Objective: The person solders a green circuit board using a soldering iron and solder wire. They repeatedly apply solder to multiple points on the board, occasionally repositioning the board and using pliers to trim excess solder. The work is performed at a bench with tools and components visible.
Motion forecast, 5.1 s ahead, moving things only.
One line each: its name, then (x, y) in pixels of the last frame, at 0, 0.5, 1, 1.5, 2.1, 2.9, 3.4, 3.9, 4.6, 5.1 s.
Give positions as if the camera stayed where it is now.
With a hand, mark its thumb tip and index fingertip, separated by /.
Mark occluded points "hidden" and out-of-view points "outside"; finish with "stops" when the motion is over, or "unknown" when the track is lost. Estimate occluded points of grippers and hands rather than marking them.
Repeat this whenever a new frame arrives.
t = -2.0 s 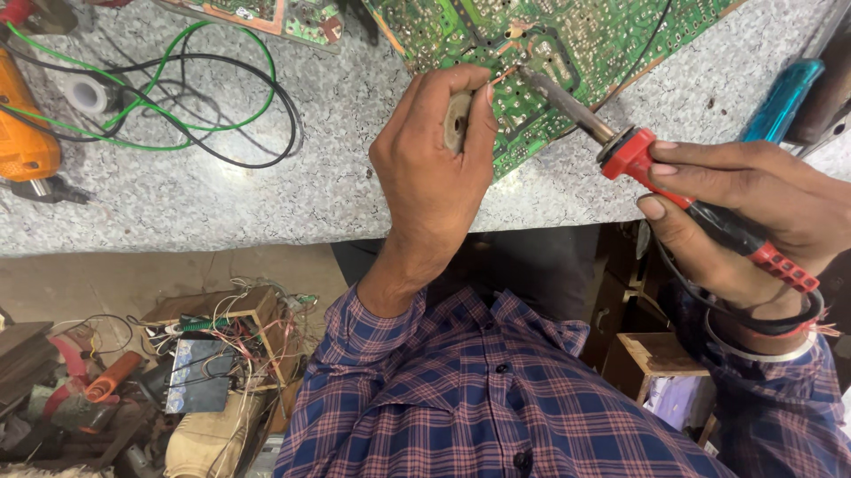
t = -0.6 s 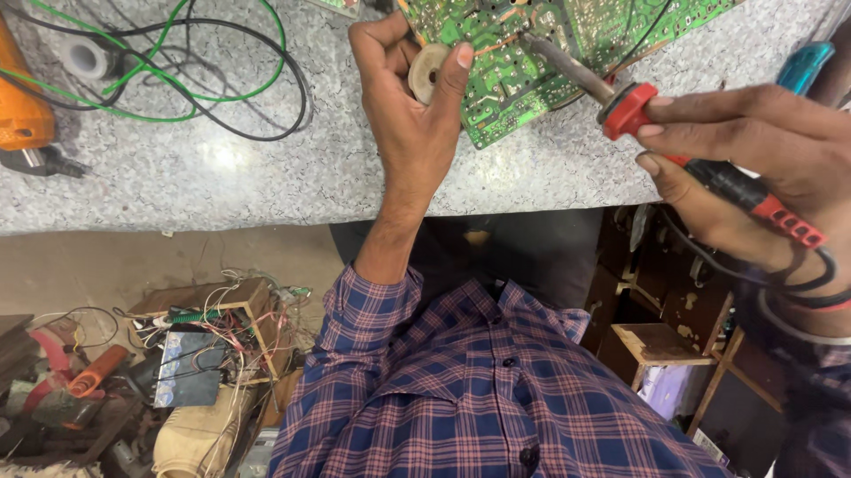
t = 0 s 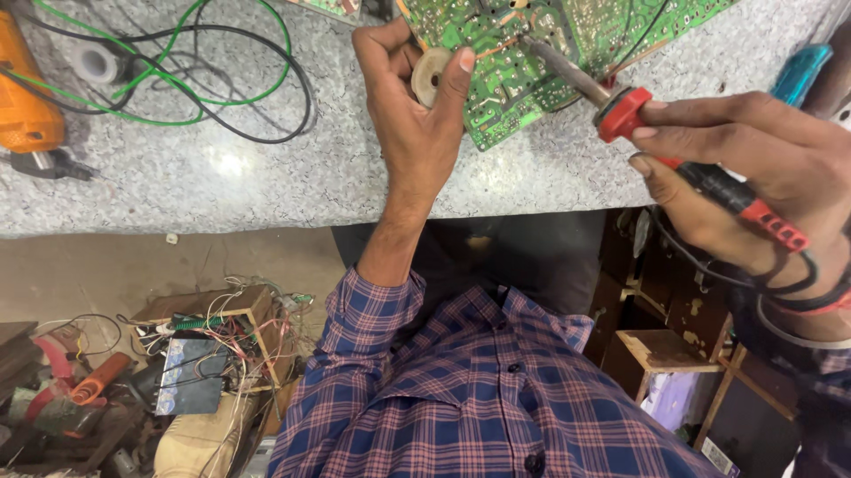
red and black soldering iron: (624, 114) (623, 109) (627, 104) (631, 175) (673, 167) (649, 164) (601, 192) (642, 171) (641, 179) (625, 186)
small spool of copper solder wick: (433, 78) (433, 77) (435, 78) (450, 143) (454, 144) (479, 148) (458, 153) (455, 146) (462, 157) (467, 154)
large green circuit board: (552, 29) (557, 19) (561, 19) (558, 48) (558, 66) stops
left hand: (469, 57)/(418, 35) (468, 54)/(417, 32) (471, 58)/(422, 39) (482, 124)/(431, 99) (486, 128)/(462, 121) (504, 130)/(490, 116) (498, 131)/(481, 130) (496, 126)/(482, 125) (498, 128)/(482, 134) (499, 128)/(482, 134)
right hand: (639, 162)/(647, 135) (637, 161)/(641, 136) (656, 157)/(659, 126) (657, 216)/(669, 195) (685, 207)/(709, 190) (666, 204)/(685, 180) (615, 229)/(620, 212) (652, 206)/(670, 188) (648, 215)/(676, 198) (632, 221)/(654, 200)

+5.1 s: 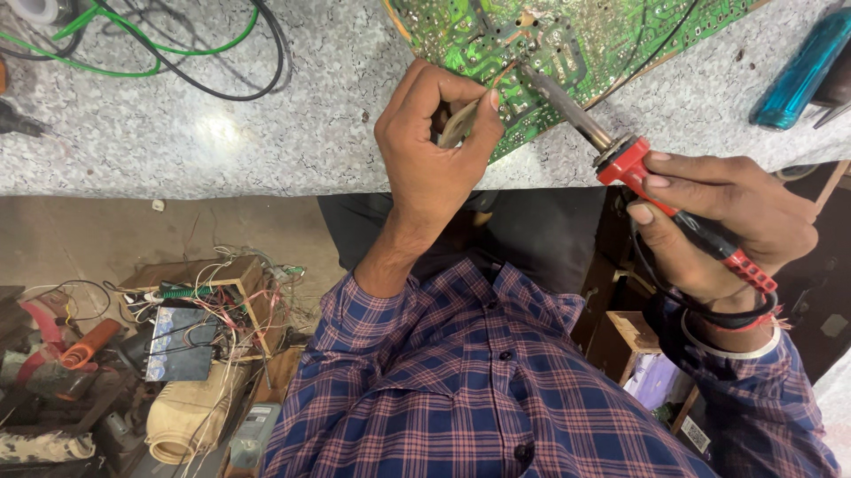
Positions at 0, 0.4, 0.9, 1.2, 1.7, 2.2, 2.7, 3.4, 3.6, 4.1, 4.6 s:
red and black soldering iron: (625, 163) (613, 164) (616, 154) (630, 133) (627, 126) (619, 121) (617, 110) (605, 116) (607, 111) (661, 137) (728, 99)
small spool of copper solder wick: (459, 123) (461, 124) (459, 113) (461, 118) (465, 115) (466, 111) (467, 108) (469, 109) (470, 108) (450, 132) hidden
large green circuit board: (558, 29) (558, 29) (547, 39) (546, 33) (528, 26) (521, 26) (520, 25) (510, 22) (508, 17) (555, 36) outside
left hand: (494, 95)/(475, 102) (495, 99)/(476, 106) (453, 64)/(396, 15) (448, 65)/(400, 23) (449, 60)/(398, 19) (445, 52)/(393, 16) (441, 45)/(391, 11) (442, 45)/(393, 10) (440, 44)/(391, 10) (433, 59)/(385, 11) (321, 49)/(272, 19)
right hand: (630, 201)/(655, 179) (619, 204)/(638, 183) (624, 198)/(634, 173) (641, 185)/(653, 159) (638, 170)/(644, 152) (634, 158)/(640, 148) (633, 145)/(635, 138) (613, 154)/(619, 144) (622, 146)/(619, 139) (678, 172)/(700, 152) (778, 114)/(752, 116)

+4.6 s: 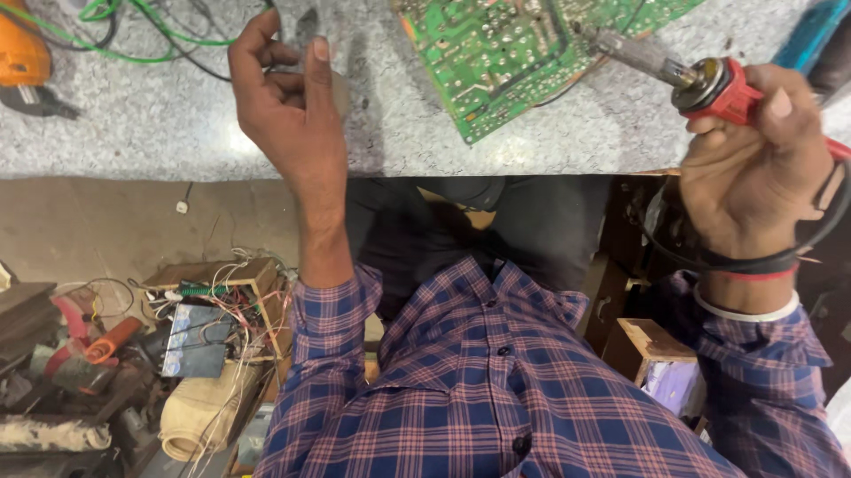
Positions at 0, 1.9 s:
red and black soldering iron: (725, 93) (657, 132)
left hand: (329, 45)/(285, 18) (658, 166)/(658, 137)

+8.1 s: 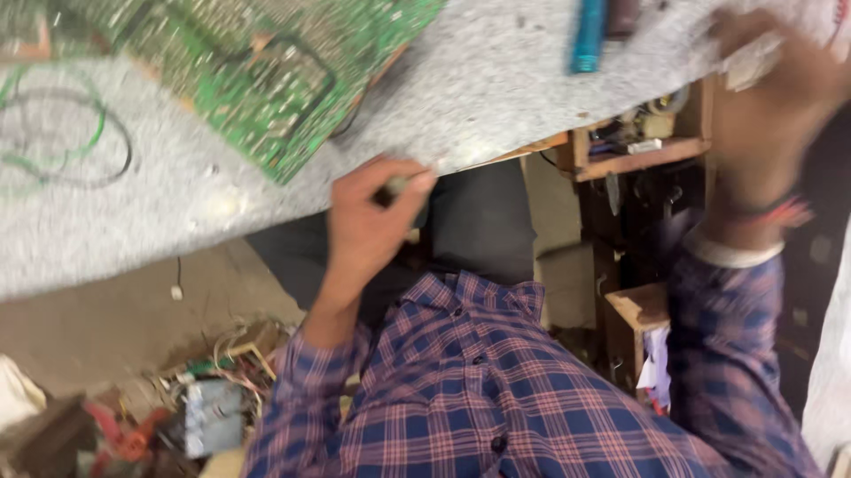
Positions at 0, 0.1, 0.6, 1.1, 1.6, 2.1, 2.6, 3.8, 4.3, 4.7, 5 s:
small spool of copper solder wick: (395, 190) (432, 177) (441, 168) (396, 148) (409, 136) (378, 170) (385, 171) (224, 294) hidden hidden hidden
red-handled needle-nose pliers: hidden hidden hidden outside outside outside outside (304, 203) (299, 216) (307, 216) (314, 212)
left hand: (424, 177)/(420, 172) (460, 168)/(453, 165) (474, 160)/(472, 142) (424, 129)/(419, 127) (433, 119)/(430, 114) (410, 146)/(413, 146) (421, 144)/(420, 140) (239, 255)/(223, 253) (239, 253)/(209, 253) (255, 259)/(217, 246) (260, 255)/(224, 242)

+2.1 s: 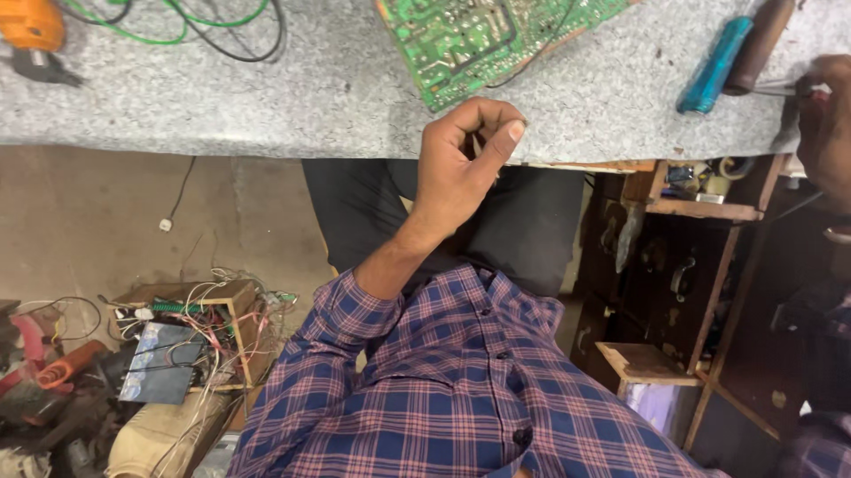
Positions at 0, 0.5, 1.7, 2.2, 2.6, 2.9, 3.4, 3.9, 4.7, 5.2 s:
small spool of copper solder wick: (477, 142) (484, 146) (323, 202) hidden hidden hidden hidden (395, 170) (394, 160) (397, 171)
red-handled needle-nose pliers: (811, 89) outside (408, 148) (410, 154) (419, 156) (424, 156) (434, 150) (461, 149) outside outside
left hand: (519, 128)/(518, 130) (528, 130)/(525, 127) (357, 167)/(345, 159) (360, 164)/(343, 151) (367, 177)/(354, 147) (373, 174)/(360, 145) (392, 145)/(381, 139) (429, 139)/(420, 136) (440, 136)/(438, 133) (443, 150)/(436, 153)
right hand: (799, 74)/(806, 50) outside (429, 218)/(400, 201) (436, 227)/(399, 209) (441, 218)/(424, 213) (447, 215)/(435, 213) (444, 225)/(423, 193) (473, 227)/(445, 207) (687, 31)/(699, 14) (472, 132)/(455, 122)

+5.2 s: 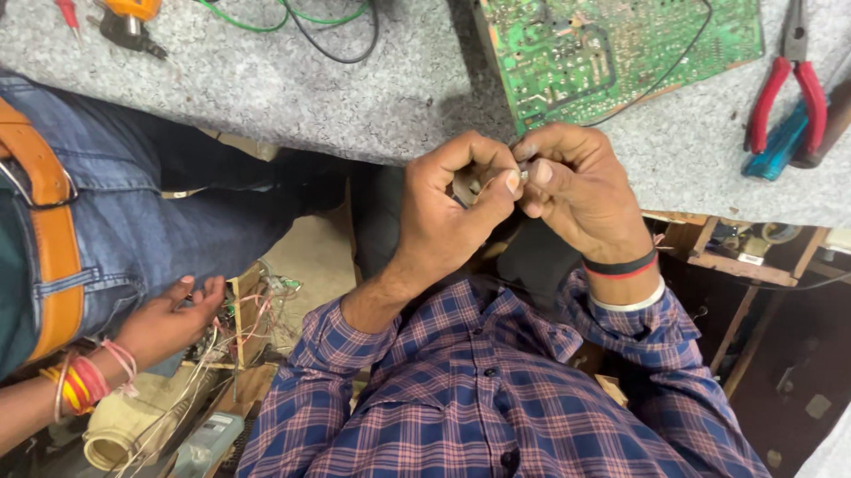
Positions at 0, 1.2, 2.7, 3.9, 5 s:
small spool of copper solder wick: (465, 190) (497, 183) (490, 188) (510, 187) (486, 170)
left hand: (516, 177)/(508, 179) (529, 167)/(517, 162) (541, 167)/(527, 161) (550, 170)/(542, 152) (525, 154)/(523, 143)
right hand: (545, 163)/(526, 150) (538, 161)/(546, 162) (549, 161)/(552, 162) (565, 166)/(559, 166) unknown

